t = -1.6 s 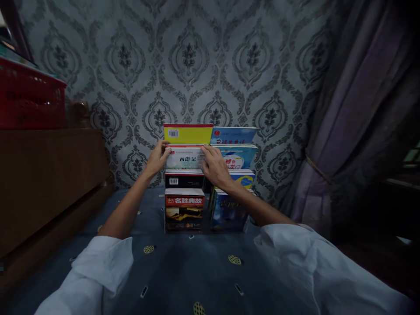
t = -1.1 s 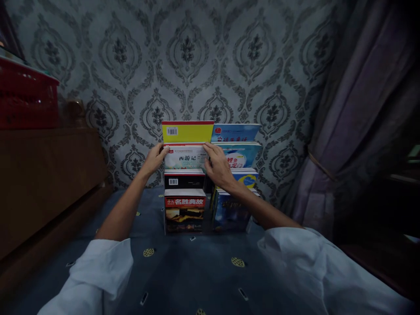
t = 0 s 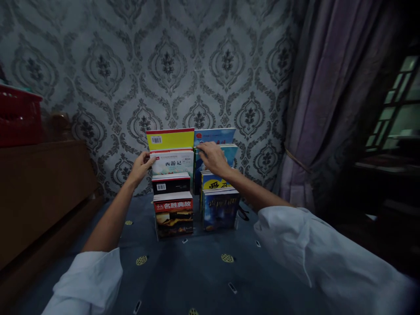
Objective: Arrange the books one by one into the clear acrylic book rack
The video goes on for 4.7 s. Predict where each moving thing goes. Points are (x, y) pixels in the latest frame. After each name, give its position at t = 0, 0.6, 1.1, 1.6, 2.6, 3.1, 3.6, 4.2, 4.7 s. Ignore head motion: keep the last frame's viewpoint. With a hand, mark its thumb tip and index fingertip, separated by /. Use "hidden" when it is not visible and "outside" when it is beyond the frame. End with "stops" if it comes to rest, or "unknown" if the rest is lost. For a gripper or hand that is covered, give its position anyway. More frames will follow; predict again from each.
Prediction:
teal picture books with white circle on cover: (222, 157) (226, 156) (228, 156) (216, 162) stops
left hand: (157, 157)/(154, 157) (154, 148)/(149, 152) (155, 140)/(156, 145) (155, 141)/(155, 148) (152, 141)/(151, 143) (200, 133)/(204, 127) (198, 135)/(198, 134) (201, 136)/(207, 130) (202, 183)/(205, 173)
right hand: (200, 152)/(194, 149) (197, 147)/(192, 140) (197, 147)/(192, 140) (210, 139)/(202, 129) (214, 139)/(206, 131) (218, 151)/(215, 145) (221, 151)/(215, 146) (225, 152)/(217, 145) (235, 169)/(238, 153)

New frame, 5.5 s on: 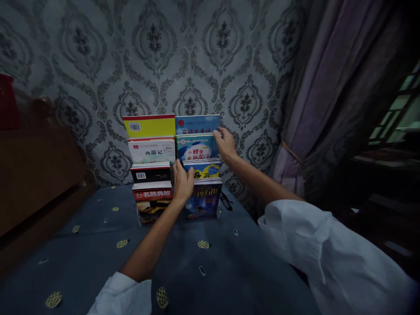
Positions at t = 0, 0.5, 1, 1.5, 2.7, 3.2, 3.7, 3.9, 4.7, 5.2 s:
right hand: (214, 132)/(214, 128) (215, 132)/(213, 130) (210, 130)/(215, 138) (218, 139)/(217, 137) (218, 155)/(215, 150) (215, 151)/(215, 150) (214, 135)/(217, 139) (214, 135)/(216, 138) (217, 135)/(216, 136) (212, 153)/(210, 153)

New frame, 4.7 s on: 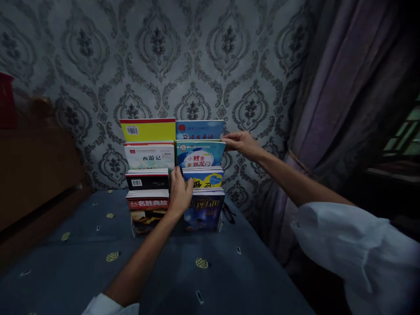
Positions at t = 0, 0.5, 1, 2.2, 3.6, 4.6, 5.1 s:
left hand: (190, 179)/(181, 165) (190, 179)/(181, 165) (191, 180)/(181, 165) (192, 182)/(182, 165) (178, 148)/(180, 146) (181, 146)/(182, 145) (180, 143)/(181, 147)
right hand: (220, 142)/(219, 143) (214, 161)/(211, 160) (213, 160)/(209, 158) (214, 161)/(212, 159) (215, 160)/(212, 160) (215, 160)/(212, 155) (217, 159)/(212, 154)

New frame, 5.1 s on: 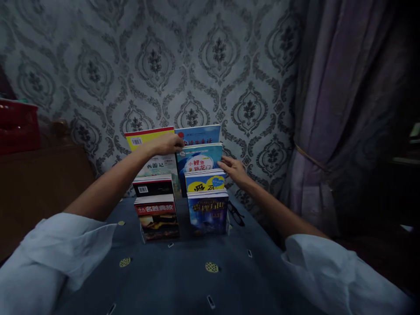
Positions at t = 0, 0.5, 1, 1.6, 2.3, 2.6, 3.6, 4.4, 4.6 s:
left hand: (180, 149)/(182, 153) (181, 147)/(184, 147) (189, 196)/(183, 179) (194, 196)/(186, 180) (190, 188)/(188, 168) (187, 190)/(189, 169) (195, 223)/(186, 202) stops
right hand: (216, 162)/(212, 157) (215, 163)/(212, 160) (224, 172)/(220, 171) (219, 181)/(212, 177) (214, 180)/(211, 168) (214, 181)/(210, 169) (220, 216)/(223, 204) stops

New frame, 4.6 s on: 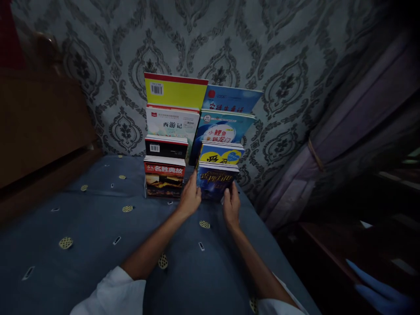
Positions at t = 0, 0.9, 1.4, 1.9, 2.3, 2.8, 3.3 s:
left hand: (199, 188)/(197, 169) (199, 188)/(197, 168) (202, 180)/(198, 159) stops
right hand: (227, 189)/(230, 179) (229, 188)/(231, 178) (241, 162)/(236, 156) (238, 163)/(234, 156) (237, 163)/(233, 157) (238, 161)/(234, 156) (236, 159)/(231, 154)

